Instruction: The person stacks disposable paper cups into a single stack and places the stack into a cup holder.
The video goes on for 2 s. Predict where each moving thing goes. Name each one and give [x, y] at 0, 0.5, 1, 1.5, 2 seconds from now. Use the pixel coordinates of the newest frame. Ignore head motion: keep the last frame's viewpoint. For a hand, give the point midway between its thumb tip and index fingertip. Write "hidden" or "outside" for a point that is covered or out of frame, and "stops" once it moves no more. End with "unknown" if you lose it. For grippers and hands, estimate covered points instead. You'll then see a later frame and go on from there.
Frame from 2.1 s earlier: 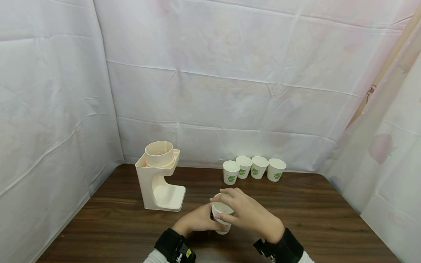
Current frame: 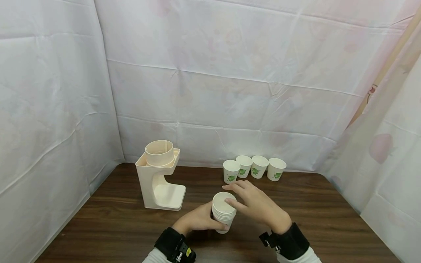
right hand: [224, 197] [226, 192] [228, 187] [230, 181] [231, 172]

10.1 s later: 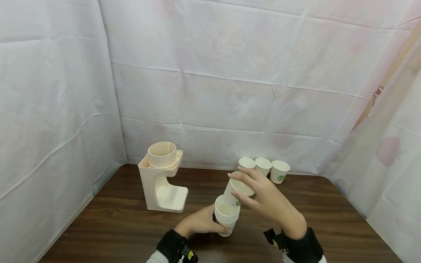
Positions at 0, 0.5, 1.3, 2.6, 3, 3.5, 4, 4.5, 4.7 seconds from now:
white paper cup with green logo: [237, 191] [231, 199] [227, 208] stops
right hand: [231, 187] [224, 193] [217, 205] [217, 210] [217, 210] [218, 209] [228, 204] [233, 198] [234, 193]

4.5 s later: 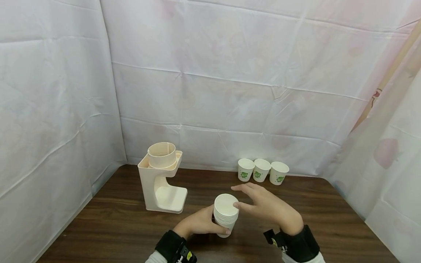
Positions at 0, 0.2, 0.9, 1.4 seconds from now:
right hand: [232, 199] [233, 194] [238, 187] [238, 184]

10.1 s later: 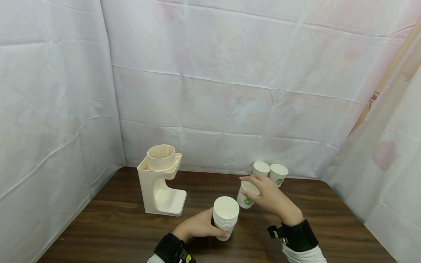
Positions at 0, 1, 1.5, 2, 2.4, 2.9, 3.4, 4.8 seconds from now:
white paper cup with green logo: [248, 194] [242, 186] [234, 192] [230, 199] [228, 201] [227, 204] [225, 209] [225, 212]
right hand: [241, 187] [238, 184] [229, 191] [223, 198] [220, 201] [218, 204] [216, 210] [215, 214]

